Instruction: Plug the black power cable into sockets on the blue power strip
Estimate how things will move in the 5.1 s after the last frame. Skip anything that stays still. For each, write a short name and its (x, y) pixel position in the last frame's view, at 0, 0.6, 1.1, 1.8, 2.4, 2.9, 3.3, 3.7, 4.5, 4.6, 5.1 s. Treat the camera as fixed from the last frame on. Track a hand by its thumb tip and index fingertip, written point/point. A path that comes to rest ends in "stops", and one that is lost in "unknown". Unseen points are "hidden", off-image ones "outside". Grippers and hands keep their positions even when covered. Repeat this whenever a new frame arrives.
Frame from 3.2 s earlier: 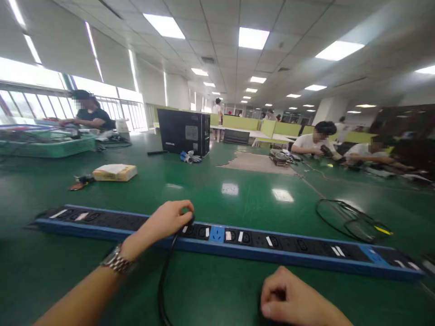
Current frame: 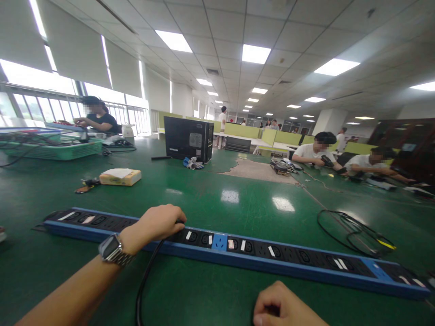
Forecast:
black power cable: (149, 267) (147, 274) (151, 278) (159, 251) (186, 285) (197, 287) (196, 284) (207, 259) (281, 290) (304, 284) (325, 298)
left hand: (182, 226)/(184, 228) (182, 230)/(180, 228) (182, 231)/(180, 230) (182, 183)/(179, 183) (218, 231)/(218, 234) (224, 236)/(225, 235) (224, 236)/(224, 237) (234, 198)/(234, 197) (270, 285)/(273, 289) (253, 285)/(255, 277) (227, 255)/(229, 238)
right hand: outside/(257, 325) (253, 325)/outside (254, 311)/(256, 316) (255, 273)/(257, 244) (257, 274)/(258, 244) (257, 275)/(257, 245) (257, 275)/(257, 245) (260, 274)/(259, 244) (276, 265)/(276, 270) (289, 249)/(293, 261) (285, 243)/(280, 243)

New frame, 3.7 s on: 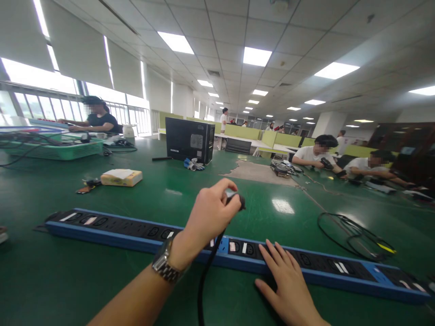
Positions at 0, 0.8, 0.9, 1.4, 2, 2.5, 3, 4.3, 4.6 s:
black power cable: (210, 261) (283, 292) (306, 287) (326, 301) (291, 295) (286, 295) (277, 296) (365, 312) (362, 308)
left hand: (237, 200)/(237, 199) (272, 288)/(275, 291) (255, 287)/(257, 279) (228, 257)/(230, 240) (228, 257)/(230, 239) (228, 258)/(230, 240) (232, 258)/(231, 239) stops
right hand: (261, 276)/(260, 246) (278, 267)/(278, 272) (291, 251)/(294, 263) (286, 245)/(281, 245) (267, 240)/(265, 247) (267, 239)/(267, 246) (263, 242)/(263, 247) (321, 252)/(323, 256) (321, 250)/(324, 257)

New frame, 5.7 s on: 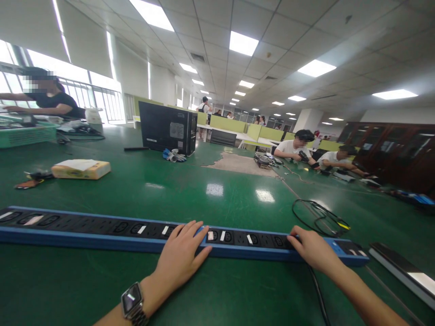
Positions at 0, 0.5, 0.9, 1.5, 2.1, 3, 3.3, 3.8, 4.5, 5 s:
black power cable: (316, 283) (367, 290) (368, 288) (360, 281) (365, 288) (371, 283) (402, 294) (389, 298) (378, 292) (376, 293)
right hand: (289, 237)/(291, 241) (325, 237)/(324, 241) (327, 238)/(325, 241) (323, 236)/(326, 242) (322, 238)/(322, 242) (336, 225)/(335, 225) (342, 230)/(341, 235) (334, 239)/(334, 242) (333, 241)/(333, 243) unknown

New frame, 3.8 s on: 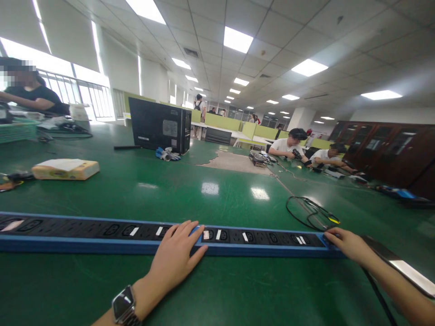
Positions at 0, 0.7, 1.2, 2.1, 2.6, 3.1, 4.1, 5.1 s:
black power cable: (374, 286) (363, 281) (362, 282) (360, 285) (358, 286) (357, 285) (320, 286) (274, 271)

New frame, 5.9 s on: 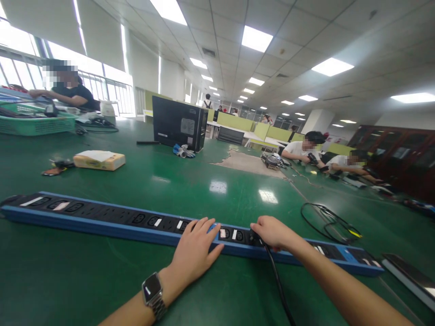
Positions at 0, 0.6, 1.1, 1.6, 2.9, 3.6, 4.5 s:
black power cable: (277, 274) (267, 276) (263, 280) (263, 273) (198, 259) (164, 287) (178, 301)
left hand: (220, 243)/(221, 226) (219, 244)/(221, 227) (219, 244)/(221, 227) (219, 244)/(223, 227) (158, 171)/(160, 180) (214, 223)/(214, 229) (218, 226)/(215, 226)
right hand: (252, 225)/(258, 238) (248, 226)/(253, 232) (250, 228)/(254, 231) (252, 230)/(252, 234) (293, 248)/(288, 272) (258, 261)/(271, 281) (259, 265)/(252, 247)

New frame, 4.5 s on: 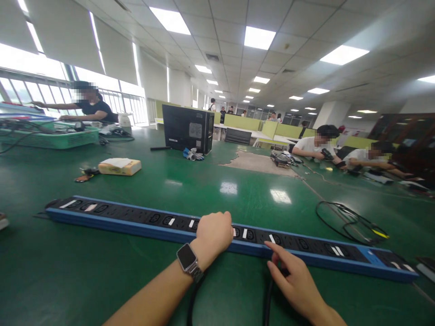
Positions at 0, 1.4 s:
black power cable: (194, 294) (148, 279)
left hand: (228, 224)/(226, 224) (186, 216)/(182, 218)
right hand: (271, 262)/(264, 245) (248, 280)/(245, 283)

